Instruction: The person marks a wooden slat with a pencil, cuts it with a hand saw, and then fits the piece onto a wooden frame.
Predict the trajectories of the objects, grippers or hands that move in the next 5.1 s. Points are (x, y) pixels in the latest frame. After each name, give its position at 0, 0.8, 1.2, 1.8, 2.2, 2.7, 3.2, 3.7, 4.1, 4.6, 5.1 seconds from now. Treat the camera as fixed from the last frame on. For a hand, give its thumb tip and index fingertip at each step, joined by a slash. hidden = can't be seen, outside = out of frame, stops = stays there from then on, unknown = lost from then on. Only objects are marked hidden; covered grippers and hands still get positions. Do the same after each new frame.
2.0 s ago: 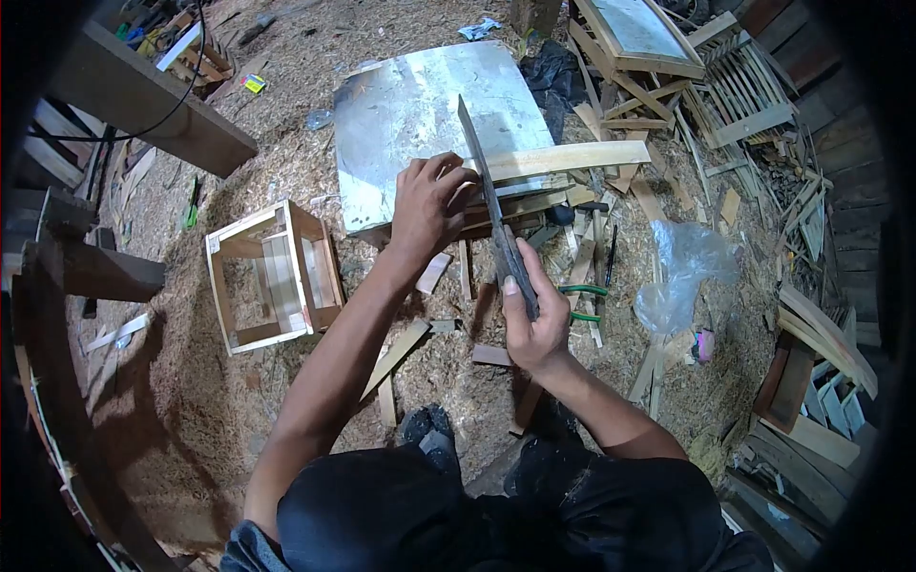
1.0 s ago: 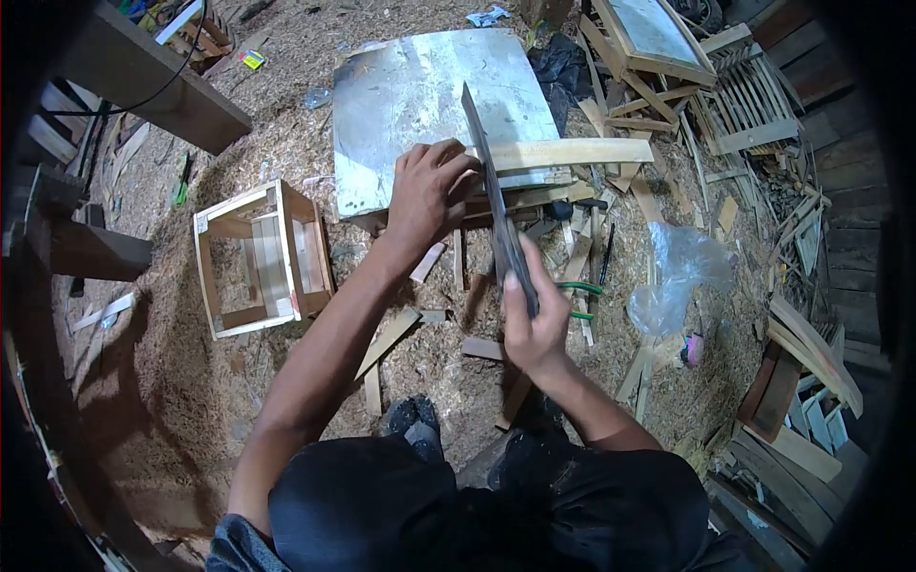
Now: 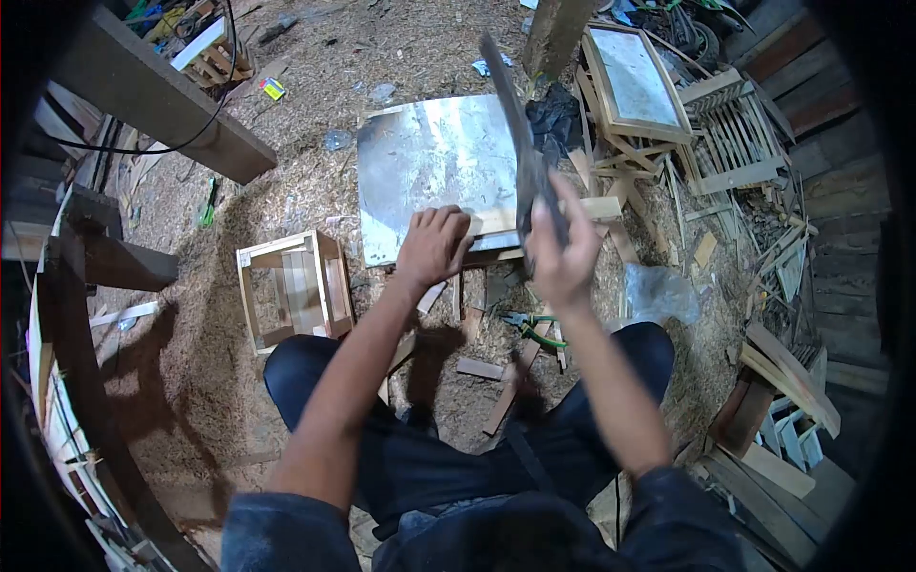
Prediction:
hand saw: (525, 154) (482, 250) (484, 253) (485, 258) (484, 254) (485, 254) (481, 240) (487, 265) (483, 250) (485, 263) (481, 237)
left hand: (469, 238)/(465, 217) (466, 242)/(469, 224) (460, 249)/(470, 223) (459, 252)/(471, 224) (457, 257)/(472, 223) (468, 241)/(467, 219) stops
right hand: (536, 208)/(542, 186) (491, 309)/(501, 281) (493, 309)/(501, 282) (493, 311)/(499, 284) (493, 308)/(499, 281) (495, 315)/(500, 286) (492, 296)/(495, 272) (498, 326)/(505, 298) (492, 307)/(498, 281) (494, 317)/(499, 288) (494, 292)/(495, 266)

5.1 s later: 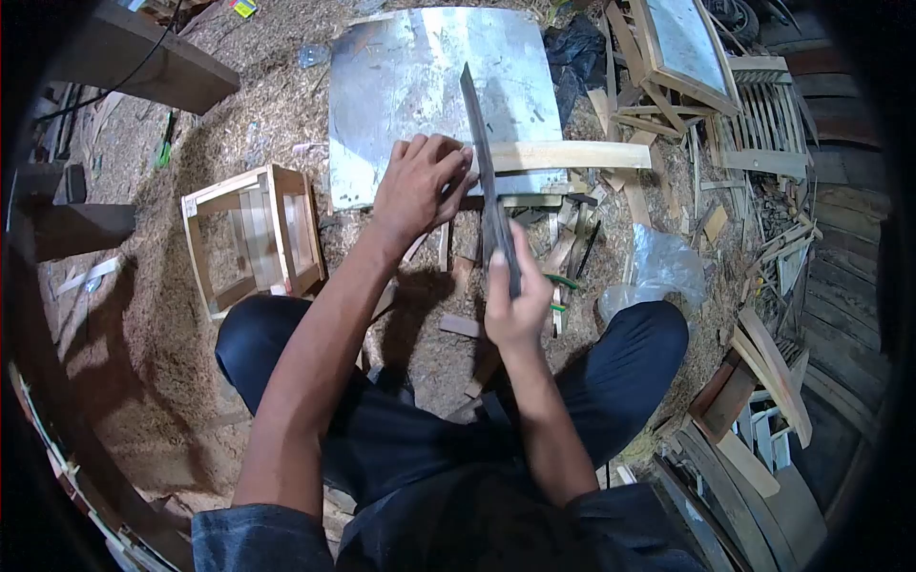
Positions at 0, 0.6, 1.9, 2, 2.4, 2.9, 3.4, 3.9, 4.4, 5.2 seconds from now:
hand saw: (488, 183) (491, 193) (492, 206) (492, 219) (491, 206) (488, 185) (485, 177) (578, 234) (527, 217) (515, 215)
long pale wooden slat: (532, 156) (531, 155) (532, 156) (533, 155) (531, 156) (529, 151) (534, 151) (545, 172) (547, 174) (608, 229)
left hand: (471, 176)/(468, 155) (470, 172)/(467, 151) (466, 177)/(464, 143) (467, 177)/(465, 144) (469, 176)/(464, 143) (469, 175)/(464, 142) (469, 175)/(464, 143) (461, 179)/(462, 150) (467, 195)/(462, 154) (500, 239)/(496, 180)
right hand: (499, 257)/(503, 222) (502, 268)/(509, 232) (500, 291)/(509, 252) (499, 305)/(510, 266) (504, 281)/(508, 248) (498, 265)/(500, 235) (493, 251)/(504, 212) (553, 321)/(593, 271) (513, 290)/(522, 263) (477, 368)/(522, 314)

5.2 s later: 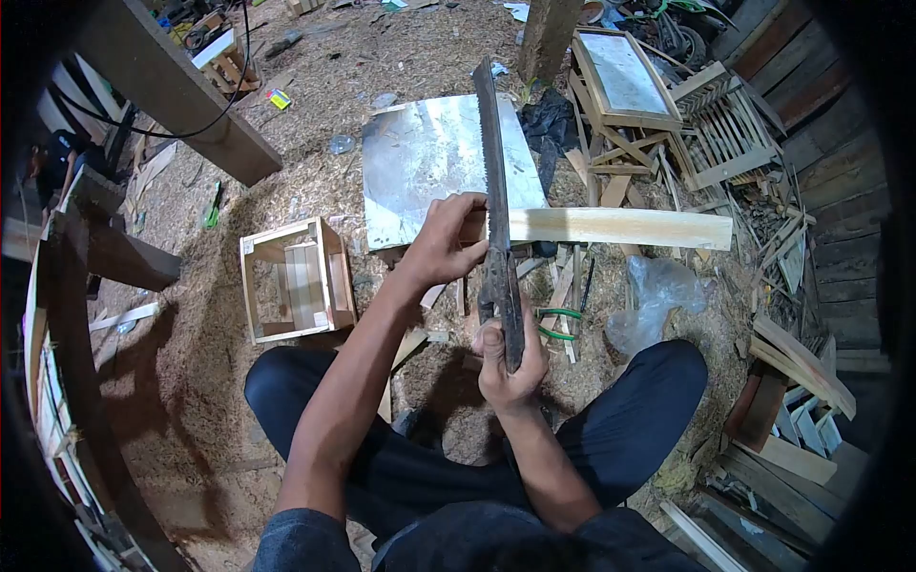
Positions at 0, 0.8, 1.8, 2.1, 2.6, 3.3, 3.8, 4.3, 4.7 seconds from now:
hand saw: (498, 217) (535, 225) (439, 165) stops
long pale wooden slat: (572, 225) (514, 171) (453, 39) (601, 118) (548, 334) (626, 344) (630, 341) (633, 310) (615, 310)
left hand: (495, 247)/(486, 205) (452, 215)/(435, 178) (409, 180)/(408, 155) (421, 199)/(419, 170) (419, 180)/(421, 145) (456, 201)/(449, 140) (474, 201)/(455, 143) (478, 198)/(469, 141) (470, 202)/(462, 147)
right hand: (485, 329)/(515, 286) (517, 330)/(546, 290) (416, 135)/(426, 93) (449, 197)/(462, 152) (457, 268)/(458, 225) (524, 282)/(551, 246) (542, 280)/(574, 245) (541, 265)/(558, 231) (534, 273)/(560, 240)

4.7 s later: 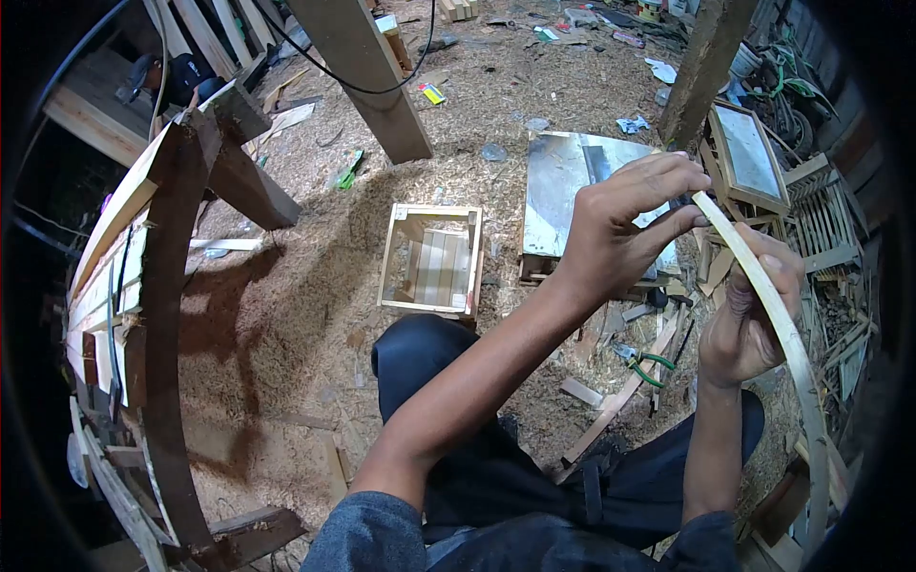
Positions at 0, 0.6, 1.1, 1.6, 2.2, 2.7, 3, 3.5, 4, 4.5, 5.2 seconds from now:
long pale wooden slat: (773, 305) (722, 176) (706, 183) (708, 174) (702, 169) (680, 164) (707, 237) (639, 273) (639, 192) (590, 184) (559, 209)
left hand: (690, 222)/(702, 182) (642, 238)/(639, 230) (624, 206)/(627, 223) (626, 218)/(625, 225) (618, 215)/(620, 225) (621, 214)/(629, 193) (640, 198)/(654, 180) (633, 209)/(653, 188) (624, 200)/(623, 201) (588, 180)/(586, 176) (596, 241)/(605, 197)
right hand: (737, 271)/(758, 252) (683, 213)/(679, 207) (684, 204)/(669, 196) (682, 201)/(666, 198) (677, 201)/(660, 196) (635, 224)/(633, 205) (658, 215)/(659, 188) (673, 216)/(672, 188) (634, 231)/(627, 223) (620, 236)/(634, 207) (642, 239)/(660, 196)

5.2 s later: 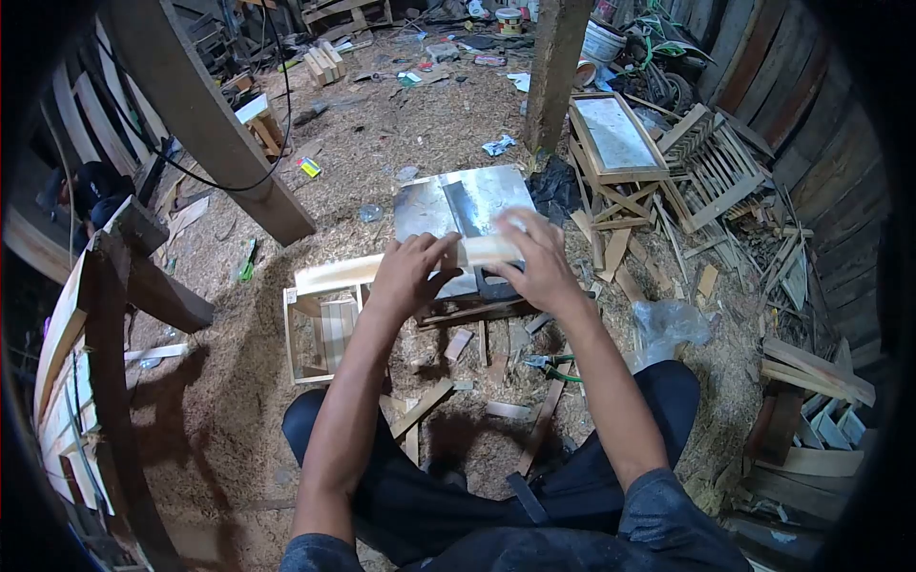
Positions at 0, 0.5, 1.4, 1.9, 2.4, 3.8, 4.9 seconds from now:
hand saw: (469, 229) (487, 244) (507, 276) (514, 281) (517, 288) (543, 272) (516, 294)
long pale wooden slat: (409, 262) (392, 288) (455, 277) (466, 276) stops
left hand: (456, 278)/(453, 235) (429, 271)/(411, 244) (489, 281)/(487, 261) (499, 279)/(496, 259) (501, 278)/(495, 256) (502, 280)/(498, 260) (496, 283)/(491, 261)
right hand: (494, 263)/(499, 219) (484, 298)/(498, 282) (521, 335)/(515, 348) (529, 332)/(521, 347) (533, 341)/(529, 361) (557, 322)/(550, 343) (531, 346)/(527, 366)

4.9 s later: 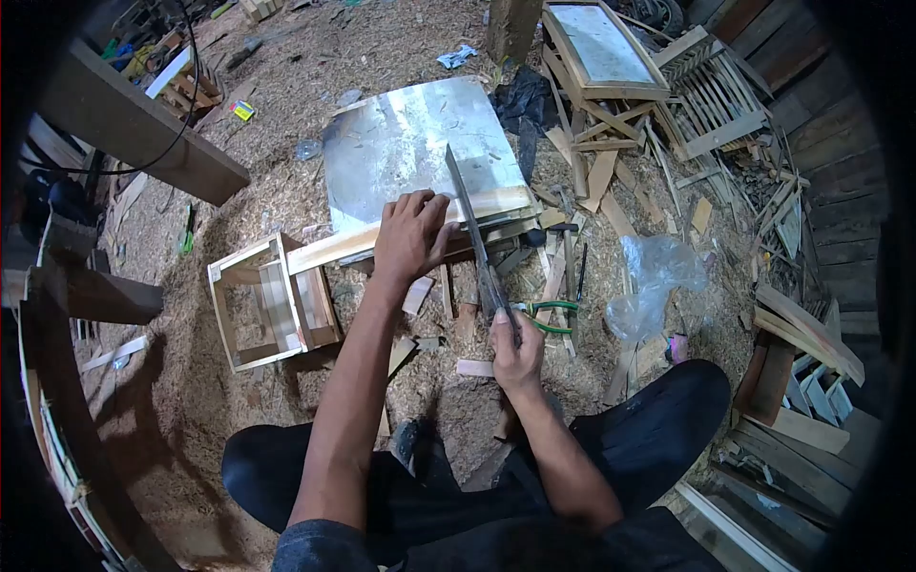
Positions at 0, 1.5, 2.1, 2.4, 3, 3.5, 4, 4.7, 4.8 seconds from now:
hand saw: (478, 243) (474, 237) (474, 232) (482, 255) (465, 205) (471, 224) (485, 266) (461, 199) (478, 242)
right hand: (501, 312)/(497, 334) (497, 304)/(496, 323) (497, 302)/(492, 323) (509, 322)/(505, 340) (490, 265)/(488, 291) (498, 290)/(496, 316) (506, 339)/(503, 357) (485, 255)/(482, 279) (499, 311)/(493, 331)

